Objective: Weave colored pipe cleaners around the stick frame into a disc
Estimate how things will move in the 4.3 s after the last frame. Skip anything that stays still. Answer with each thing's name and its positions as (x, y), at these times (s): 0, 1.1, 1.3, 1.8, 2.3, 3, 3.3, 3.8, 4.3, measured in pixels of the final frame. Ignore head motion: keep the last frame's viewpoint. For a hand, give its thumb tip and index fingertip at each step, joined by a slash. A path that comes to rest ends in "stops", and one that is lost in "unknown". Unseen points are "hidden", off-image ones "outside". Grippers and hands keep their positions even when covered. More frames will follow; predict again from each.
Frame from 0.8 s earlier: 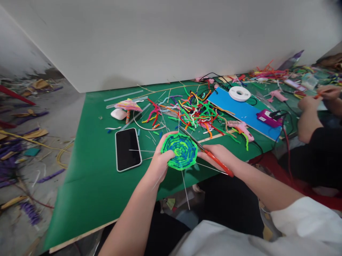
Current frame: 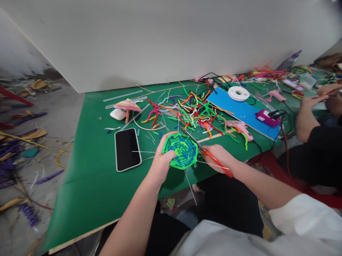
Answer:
green and blue woven pipe cleaner disc: (180, 151) (178, 152) (180, 152) (177, 150) (166, 146) (158, 143) (155, 143) (170, 148) (176, 138)
scissors with red and yellow handles: (202, 149) (199, 147) (199, 148) (200, 144) (200, 139) (199, 131) (197, 132) (187, 122) (198, 120)
left hand: (177, 155)/(177, 134) (176, 156)/(175, 134) (178, 157)/(177, 135) (174, 153)/(173, 134) (164, 149)/(161, 131) (157, 147)/(156, 134) (154, 145)/(152, 131) (166, 140)/(168, 132) (164, 136)/(174, 133)
right hand: (204, 153)/(205, 158) (204, 154)/(204, 158) (204, 154)/(204, 158) (204, 153)/(203, 157) (201, 148)/(202, 155) (190, 140)/(188, 142) (188, 146)/(186, 144) (177, 134)/(175, 131) (186, 128)/(185, 127)

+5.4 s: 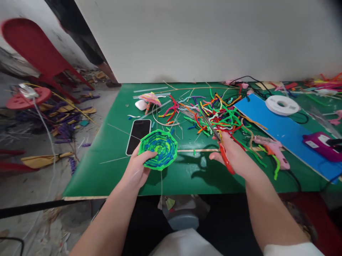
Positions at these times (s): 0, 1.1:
green and blue woven pipe cleaner disc: (158, 150) (176, 164)
left hand: (159, 151)/(154, 135) (173, 164)/(177, 143)

